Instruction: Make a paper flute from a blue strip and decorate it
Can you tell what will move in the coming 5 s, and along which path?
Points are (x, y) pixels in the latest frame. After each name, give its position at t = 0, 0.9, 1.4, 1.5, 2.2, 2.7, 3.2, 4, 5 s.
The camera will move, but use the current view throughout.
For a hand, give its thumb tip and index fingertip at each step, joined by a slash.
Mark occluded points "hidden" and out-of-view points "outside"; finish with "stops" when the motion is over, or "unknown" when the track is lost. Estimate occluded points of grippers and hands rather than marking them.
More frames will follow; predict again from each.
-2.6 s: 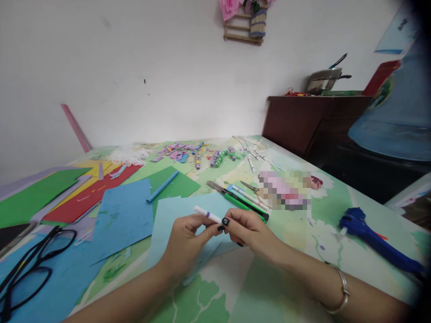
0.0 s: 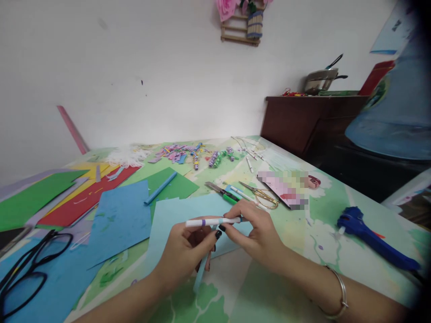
white tube with purple and blue bands: (213, 222) (213, 227) (214, 226) (214, 226) (215, 226) (217, 228) (217, 227) (217, 231) (218, 238)
light blue paper strip: (204, 260) (206, 264) (210, 260) (211, 260) (212, 261) (215, 265) (212, 261) (211, 260) (213, 263)
left hand: (222, 233)/(225, 224) (219, 227)/(221, 236) (219, 221)/(213, 240) (219, 220)/(214, 240) (218, 224)/(222, 233) (216, 229)/(227, 226) (214, 230)/(223, 231) (213, 233)/(217, 232) (215, 239)/(218, 239)
right hand: (226, 224)/(228, 226) (229, 231)/(219, 226) (230, 226)/(221, 232) (231, 225)/(221, 233) (223, 230)/(234, 239) (223, 229)/(229, 229) (222, 228)/(227, 230) (223, 233)/(221, 236) (222, 240)/(221, 239)

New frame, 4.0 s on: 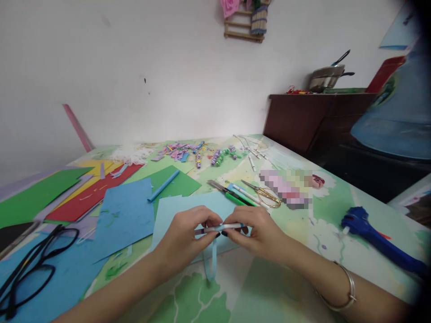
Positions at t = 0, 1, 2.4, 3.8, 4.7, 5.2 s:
white tube with purple and blue bands: (220, 229) (221, 236) (221, 232) (220, 219) (218, 219) (213, 238)
light blue paper strip: (214, 257) (216, 260) (218, 233) (225, 220) (223, 221) (220, 239)
left hand: (216, 230)/(220, 230) (218, 237)/(221, 236) (214, 229)/(224, 227) (220, 227)/(225, 232) (212, 220)/(218, 225) (205, 219)/(218, 222)
right hand: (226, 231)/(224, 234) (225, 237)/(223, 237) (222, 233)/(228, 249) (227, 222)/(228, 223) (228, 224)/(227, 228) (225, 237)/(223, 245)

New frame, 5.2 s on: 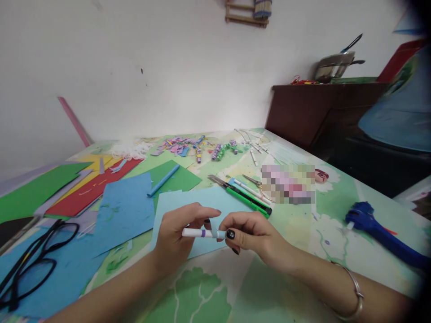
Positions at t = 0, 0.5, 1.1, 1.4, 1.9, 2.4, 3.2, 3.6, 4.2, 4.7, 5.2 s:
white tube with purple and blue bands: (213, 234) (210, 243) (219, 219) (217, 217) (216, 217) (212, 213) (216, 211) (217, 216) (220, 216) (221, 224) (219, 239)
light blue paper strip: (221, 235) (219, 243) (226, 221) (223, 220) (222, 223) (218, 221) (214, 223) (219, 224) (218, 225) (219, 234) (222, 239)
left hand: (205, 214)/(219, 218) (209, 217)/(225, 219) (214, 226)/(220, 235) (218, 225)/(222, 237) (226, 219)/(229, 230) (220, 215)/(226, 217) (220, 215)/(224, 216) (222, 216)/(224, 212) (218, 215)/(222, 212) (223, 221)/(221, 225) (220, 242)/(218, 226)
right hand: (225, 233)/(223, 240) (225, 240)/(225, 249) (227, 225)/(227, 226) (228, 223)/(222, 223) (231, 221)/(222, 227) (224, 216)/(218, 232) (225, 218)/(221, 219) (230, 217)/(228, 219) (228, 214)/(225, 218) (232, 217)/(229, 221) (234, 231)/(223, 237)

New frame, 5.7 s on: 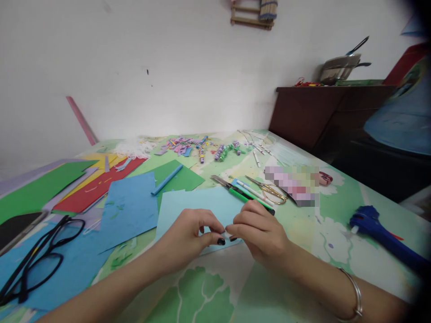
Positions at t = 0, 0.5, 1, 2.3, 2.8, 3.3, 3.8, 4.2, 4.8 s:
white tube with purple and blue bands: (220, 235) (217, 214) (216, 217) (191, 203) (189, 193) (190, 195) (192, 199) stops
light blue paper strip: (225, 235) (221, 223) (220, 223) (192, 214) (189, 203) (192, 201) (194, 204) (195, 205) (192, 207)
left hand: (224, 238)/(229, 242) (223, 223)/(217, 223) (226, 220)/(215, 219) (196, 204)/(200, 206) (193, 198)/(190, 200) (191, 200)/(190, 208) (195, 201)/(197, 205) (196, 203)/(193, 207) (193, 202)/(195, 209)
right hand: (239, 230)/(227, 236) (231, 218)/(226, 198) (220, 228)/(223, 233) (189, 222)/(194, 223) (186, 207)/(194, 210) (192, 205)/(197, 212) (194, 204)/(198, 212) (193, 208)/(197, 218) (190, 209)/(196, 217)

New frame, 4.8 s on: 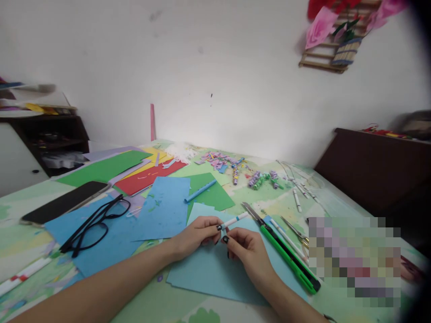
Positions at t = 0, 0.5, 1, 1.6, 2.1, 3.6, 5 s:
white tube with purple and blue bands: (224, 225) (227, 226) (227, 228) (225, 224) (229, 231) stops
left hand: (226, 228)/(224, 236) (229, 234)/(225, 234) (227, 234)/(230, 236) (225, 231)/(232, 227) (227, 240)/(231, 236) (229, 246)/(222, 241) (231, 243)/(219, 241)
right hand: (223, 235)/(224, 245) (223, 236)/(223, 248) (222, 238)/(222, 247) (225, 238)/(226, 246) (229, 241)/(225, 247) (224, 241)/(225, 235) (223, 240)/(226, 236)

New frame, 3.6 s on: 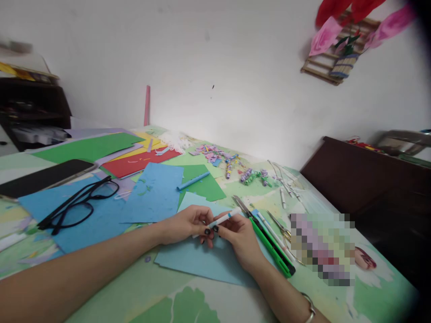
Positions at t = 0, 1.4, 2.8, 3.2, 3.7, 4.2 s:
right hand: (215, 228)/(215, 223) (213, 227)/(216, 224) (216, 230)/(218, 227) (215, 227)/(216, 226) (223, 215)/(216, 220) (220, 220)/(222, 222)

